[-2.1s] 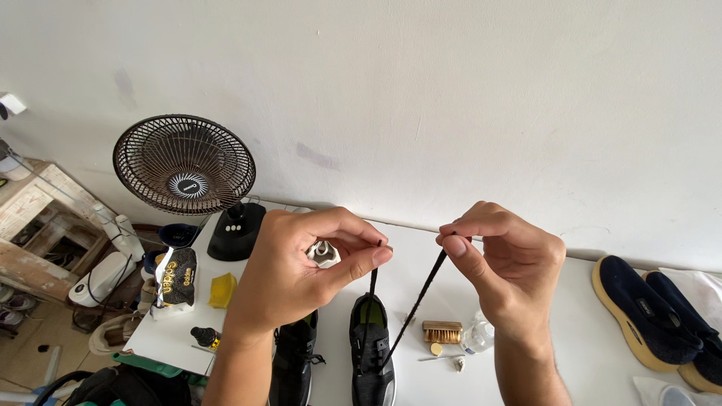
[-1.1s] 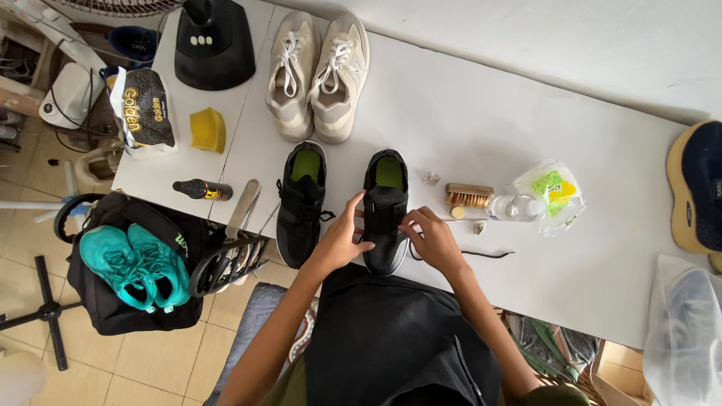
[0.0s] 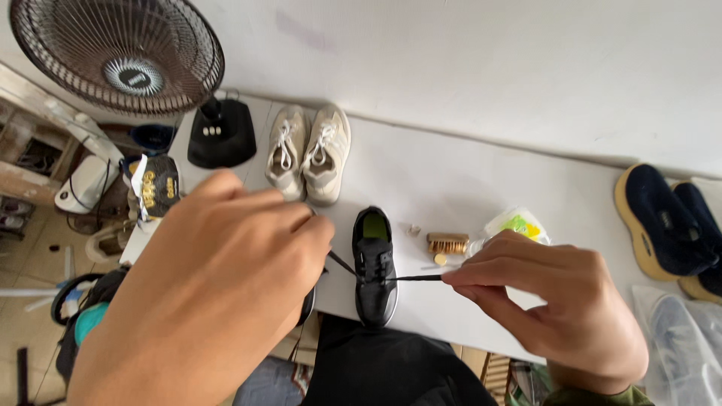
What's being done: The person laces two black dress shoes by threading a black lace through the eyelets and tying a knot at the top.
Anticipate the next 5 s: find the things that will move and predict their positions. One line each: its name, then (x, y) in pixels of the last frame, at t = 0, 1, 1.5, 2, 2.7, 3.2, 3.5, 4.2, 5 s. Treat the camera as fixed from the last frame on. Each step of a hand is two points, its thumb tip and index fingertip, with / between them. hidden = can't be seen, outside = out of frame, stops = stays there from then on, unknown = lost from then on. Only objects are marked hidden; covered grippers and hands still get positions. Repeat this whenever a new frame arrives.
black shoelace: (376, 277) (414, 356) (414, 354) (393, 273) (375, 279) (371, 282) (370, 283) (365, 283) (367, 278)
left hand: (294, 255)/(302, 268) (450, 202)/(440, 178) (451, 202)/(441, 181) (219, 350)/(227, 352) (357, 276)/(368, 243) (359, 283)/(361, 264) (361, 283)/(359, 268) stops
right hand: (465, 290)/(452, 280) (497, 153)/(495, 150) (492, 158)/(497, 157) (530, 237)/(548, 223) (373, 282)/(373, 281) (368, 287)/(369, 287) (369, 288)/(370, 288) (362, 288)/(363, 279) (364, 279)/(362, 275)

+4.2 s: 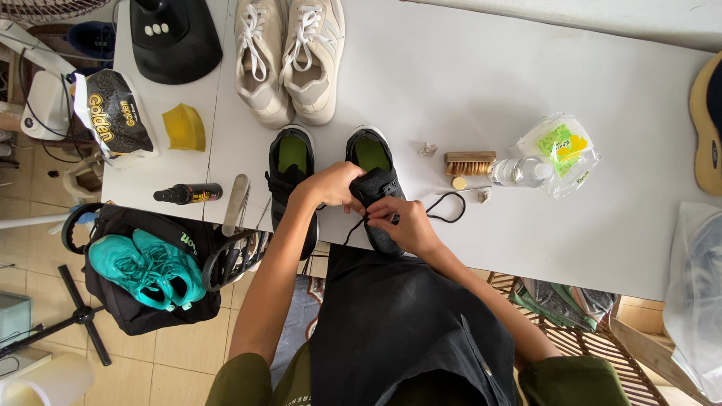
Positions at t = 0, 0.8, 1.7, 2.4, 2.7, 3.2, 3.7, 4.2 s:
black sneaker with green insole: (376, 189) (375, 188) (382, 194) (383, 195) (387, 194) stops
black shoelace: (371, 215) (373, 210) (373, 214) (371, 211) (382, 205) (375, 201) (373, 205) (380, 224)
left hand: (368, 217)/(359, 198) (372, 219)/(362, 202) (265, 280)/(262, 273) (363, 206)/(355, 214) (370, 213)/(353, 183) (364, 196)/(353, 207) (371, 211)/(366, 216) (379, 228)/(375, 236)
right hand: (368, 221)/(369, 211) (371, 211)/(367, 207) (402, 229)/(399, 197) (375, 178)/(378, 175) (387, 173)/(390, 178) (385, 174)/(389, 181) (384, 176)/(387, 182) (384, 233)/(382, 230)

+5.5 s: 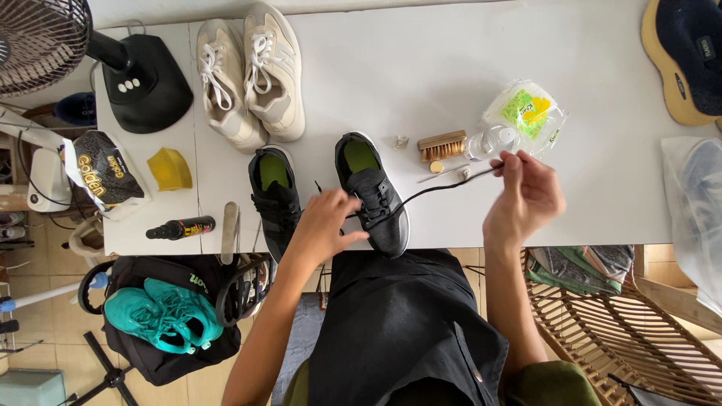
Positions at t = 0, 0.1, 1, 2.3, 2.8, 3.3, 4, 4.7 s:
black shoelace: (389, 211) (393, 214) (393, 214) (395, 211) (390, 213) (387, 207) (385, 207) (369, 201)
left hand: (367, 234)/(352, 215) (383, 210)/(360, 170) (389, 211)/(374, 183) (391, 193)/(362, 195) (390, 191)/(365, 195) (392, 191)/(365, 194) (388, 197)/(362, 194) (352, 180)/(331, 168)
right hand: (510, 157)/(516, 154) (502, 159)/(502, 157) (393, 214)/(397, 213) (401, 197)/(399, 190) (394, 214)/(396, 213) (390, 208)/(394, 201) (459, 206)/(452, 191) (392, 203)/(395, 181)

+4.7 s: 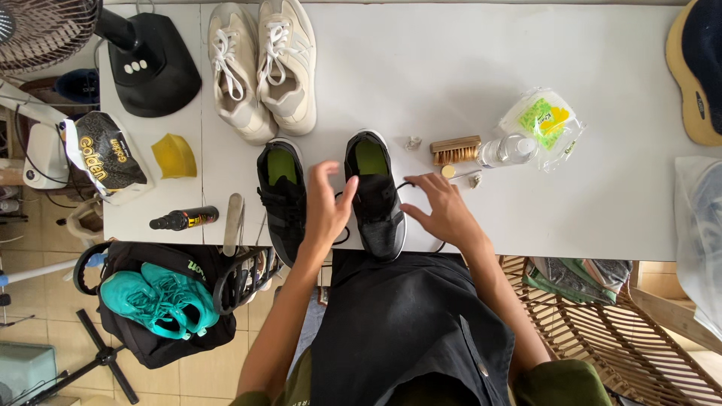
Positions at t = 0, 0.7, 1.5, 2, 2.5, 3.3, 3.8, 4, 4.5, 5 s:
black shoelace: (378, 204) (375, 222) (372, 359) (367, 404) (366, 235) (371, 205) (372, 209) (374, 209) (373, 199) (373, 222)
left hand: (363, 182)/(342, 168) (324, 258)/(331, 266) (374, 247)/(347, 225) (362, 254)/(335, 226) (244, 161)/(235, 159) (366, 228)/(363, 210) (365, 229)/(362, 208) (365, 229)/(361, 208) (349, 203)/(335, 179) (326, 259)/(320, 269)
right hand: (402, 207)/(406, 185) (409, 229)/(403, 227) (425, 177)/(450, 158) (470, 160)/(482, 164) (468, 170)/(467, 162) (374, 216)/(377, 218) (382, 212)/(381, 206) (386, 213)/(384, 206) (386, 198)/(389, 198) (396, 229)/(392, 227)

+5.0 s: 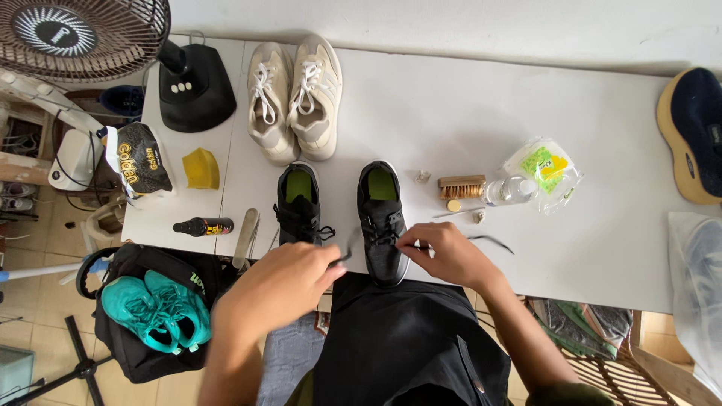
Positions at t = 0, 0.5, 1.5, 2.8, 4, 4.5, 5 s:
black shoelace: (385, 237) (388, 283) (409, 343) (385, 228) (385, 227) (381, 230) (375, 237)
left hand: (339, 266)/(332, 277) (316, 203)/(308, 231) (412, 170)/(390, 145) (376, 230)/(374, 231) (364, 222)/(362, 238) (352, 242)/(342, 256) (303, 279)/(313, 291)
right hand: (404, 247)/(400, 245) (471, 205)/(461, 201) (472, 141)/(479, 139) (389, 244)/(389, 243) (405, 210)/(406, 209) (401, 212)/(404, 211) (411, 246)/(404, 242)

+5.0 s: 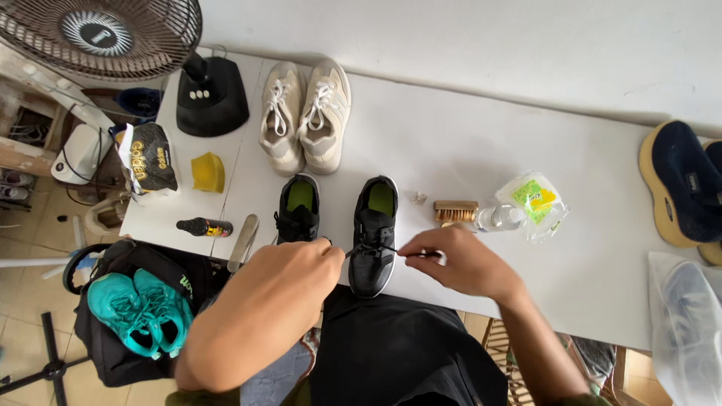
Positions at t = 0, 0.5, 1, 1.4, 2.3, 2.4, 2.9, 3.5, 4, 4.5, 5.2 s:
black shoelace: (373, 248) (358, 309) (346, 305) (322, 279) (328, 267) (333, 268) (352, 239) (368, 244) stops
left hand: (303, 280)/(313, 292) (382, 180)/(379, 160) (377, 169)/(373, 149) (382, 159)/(381, 143) (386, 163)/(385, 145) (389, 162)/(389, 142) (170, 294)/(187, 305) (346, 230)/(378, 211) (349, 232)/(375, 216) (353, 239)/(360, 222) (357, 247)/(351, 223)
right hand: (406, 260)/(400, 256) (434, 193)/(432, 188) (439, 140)/(436, 143) (448, 140)/(443, 148) (440, 156)/(439, 163) (438, 155)/(439, 163) (465, 210)/(478, 196) (362, 244)/(366, 245) (361, 242)/(364, 244) (355, 238)/(360, 238) (364, 241)/(366, 242)

